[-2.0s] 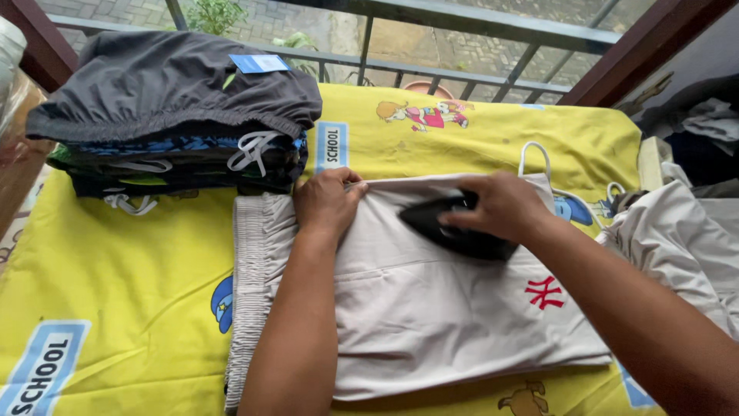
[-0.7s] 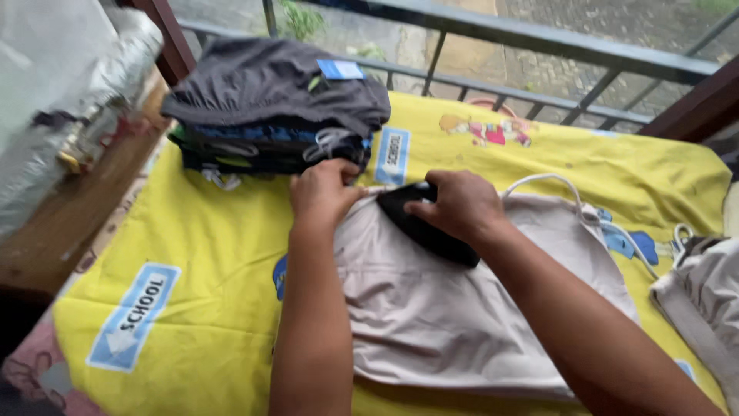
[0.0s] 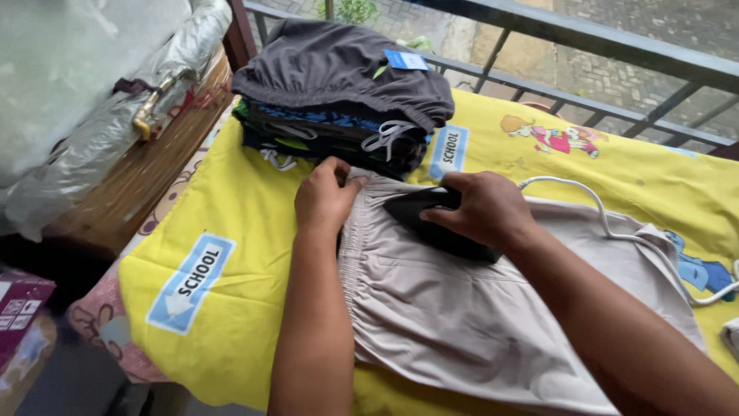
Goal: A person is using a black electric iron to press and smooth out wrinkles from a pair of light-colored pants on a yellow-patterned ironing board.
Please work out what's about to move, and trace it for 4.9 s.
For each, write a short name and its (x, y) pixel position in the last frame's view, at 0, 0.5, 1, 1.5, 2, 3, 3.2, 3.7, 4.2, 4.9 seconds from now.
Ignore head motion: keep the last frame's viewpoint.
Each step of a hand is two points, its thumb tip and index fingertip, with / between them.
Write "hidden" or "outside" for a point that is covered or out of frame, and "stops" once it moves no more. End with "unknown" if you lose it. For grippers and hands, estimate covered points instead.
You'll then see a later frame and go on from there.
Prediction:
black electric iron: (441, 222) (421, 226) (388, 216) (557, 244) (651, 263) (674, 376) (659, 385) (637, 395) (619, 401) (574, 370)
light beige shorts with red logo: (497, 295) (489, 290) (470, 299) (497, 300) (492, 293) (486, 288) (501, 286) (507, 295) (508, 305) (508, 305)
left hand: (362, 181)/(350, 173) (361, 182)/(350, 171) (341, 135)/(337, 127) (459, 252)/(454, 213) (449, 264)/(451, 212) (444, 259)/(447, 212) (482, 277)/(487, 231) (536, 401)/(530, 316) (534, 409)/(528, 317) (525, 391)/(501, 296)
right hand: (427, 217)/(445, 198) (416, 228)/(430, 201) (363, 186)/(383, 174) (534, 228)/(562, 217) (626, 226)/(666, 244) (662, 344)/(693, 343) (642, 383)/(663, 359) (634, 408)/(648, 377) outside/(629, 386) (559, 365)/(602, 346)

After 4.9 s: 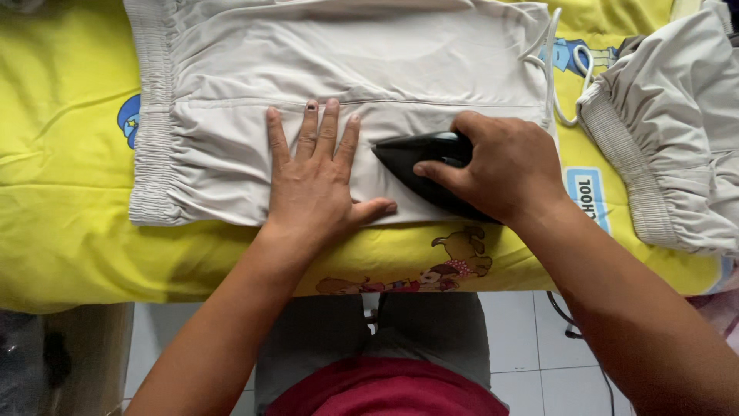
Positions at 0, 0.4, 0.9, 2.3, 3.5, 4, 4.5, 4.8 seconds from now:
black electric iron: (436, 171) (422, 158) (381, 160) (244, 153) (201, 181) (161, 183) (370, 182) (460, 167)
left hand: (396, 206)/(356, 115) (369, 188)/(327, 105) (311, 205)/(255, 117) (182, 167)/(121, 115) (42, 157)/outside (21, 159)/(30, 106) (325, 158)/(295, 108) (331, 176)/(293, 112)
right hand: (421, 169)/(461, 140) (401, 149)/(443, 124) (361, 158)/(400, 130) (223, 148)/(262, 114) (169, 171)/(201, 138) (135, 189)/(175, 157) (349, 171)/(380, 150) (441, 141)/(485, 133)

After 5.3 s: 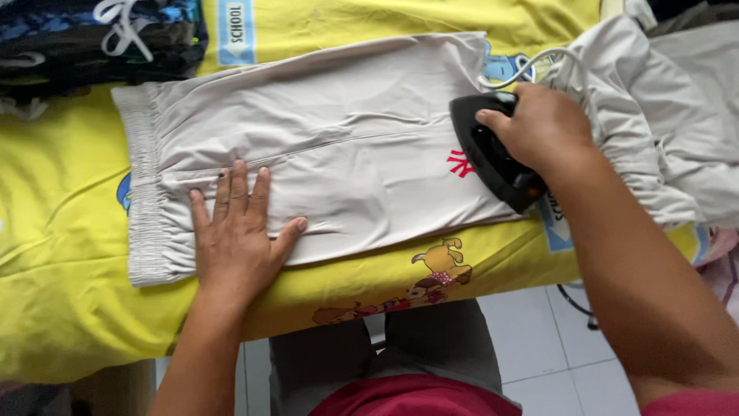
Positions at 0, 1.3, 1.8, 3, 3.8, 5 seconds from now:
black electric iron: (497, 147) (534, 148) (556, 141) (495, 119) (427, 124) (424, 199)
light beige shorts with red logo: (323, 156) (326, 157) (318, 158) (319, 147) (308, 151) (308, 155)
left hand: (303, 223)/(265, 170) (478, 201)/(476, 201) (311, 97)/(312, 95) (511, 202)/(509, 201) (529, 246)/(527, 214) (316, 277)/(272, 275)
right hand: (479, 114)/(514, 113) (532, 105)/(562, 100) (554, 93)/(567, 108) (481, 113)/(498, 88) (398, 104)/(427, 89) (417, 208)/(451, 179)

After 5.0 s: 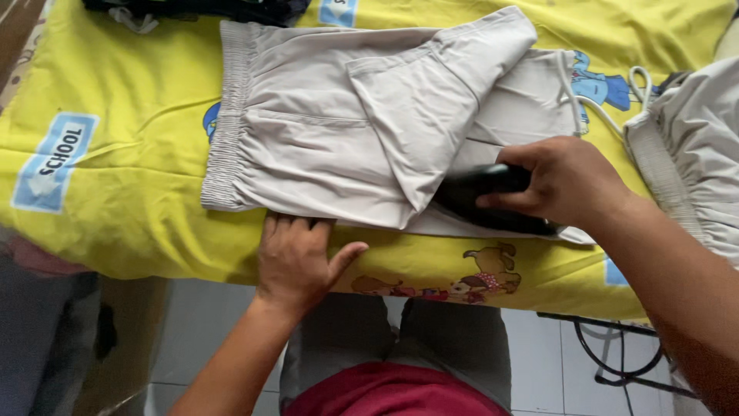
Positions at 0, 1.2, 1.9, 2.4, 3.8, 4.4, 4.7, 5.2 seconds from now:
black electric iron: (491, 199) (323, 195) (331, 206) (423, 180) (547, 100) (503, 96) (512, 106) (525, 165)
light beige shorts with red logo: (387, 127) (397, 109) (402, 119) (400, 119) (434, 132) (418, 149) (431, 153) (407, 165)
left hand: (367, 245)/(323, 233) (250, 178)/(255, 149) (252, 179)/(256, 152) (347, 163)/(326, 117) (425, 162)/(406, 160) (349, 165)/(331, 142) (378, 173)/(333, 160) (377, 49)/(369, 42)
right hand: (482, 205)/(525, 185) (321, 202)/(342, 169) (331, 212)/(345, 185) (411, 175)/(441, 156) (542, 73)/(571, 63) (485, 72)/(518, 70) (493, 83)/(521, 78) (513, 167)/(536, 143)

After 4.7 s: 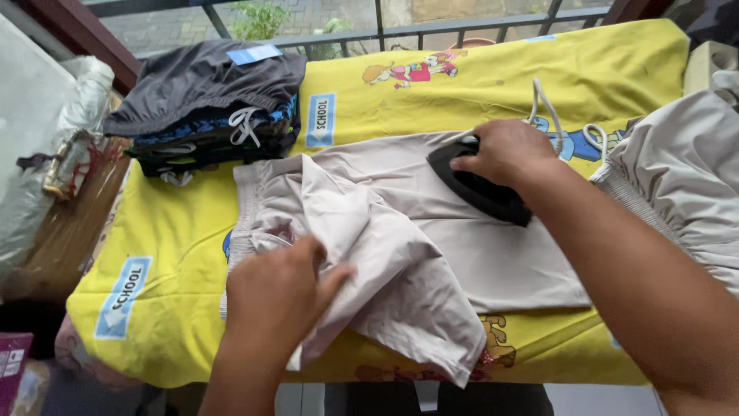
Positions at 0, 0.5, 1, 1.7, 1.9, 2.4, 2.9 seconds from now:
black electric iron: (478, 180) (499, 233) (400, 183) (356, 170) (354, 168) (334, 166) (312, 163)
light beige shorts with red logo: (398, 243) (404, 242) (399, 245) (387, 242) (391, 244) (376, 240) (373, 238)
left hand: (353, 270)/(316, 265) (357, 153)/(351, 148) (344, 144)/(337, 139) (305, 193)/(302, 188) (291, 186)/(293, 185) (264, 180)/(251, 171) (256, 182)/(248, 154)
right hand: (453, 166)/(481, 154) (487, 237)/(506, 210) (382, 181)/(403, 160) (337, 164)/(355, 145) (335, 160)/(355, 143) (317, 165)/(334, 142) (294, 166)/(307, 143)

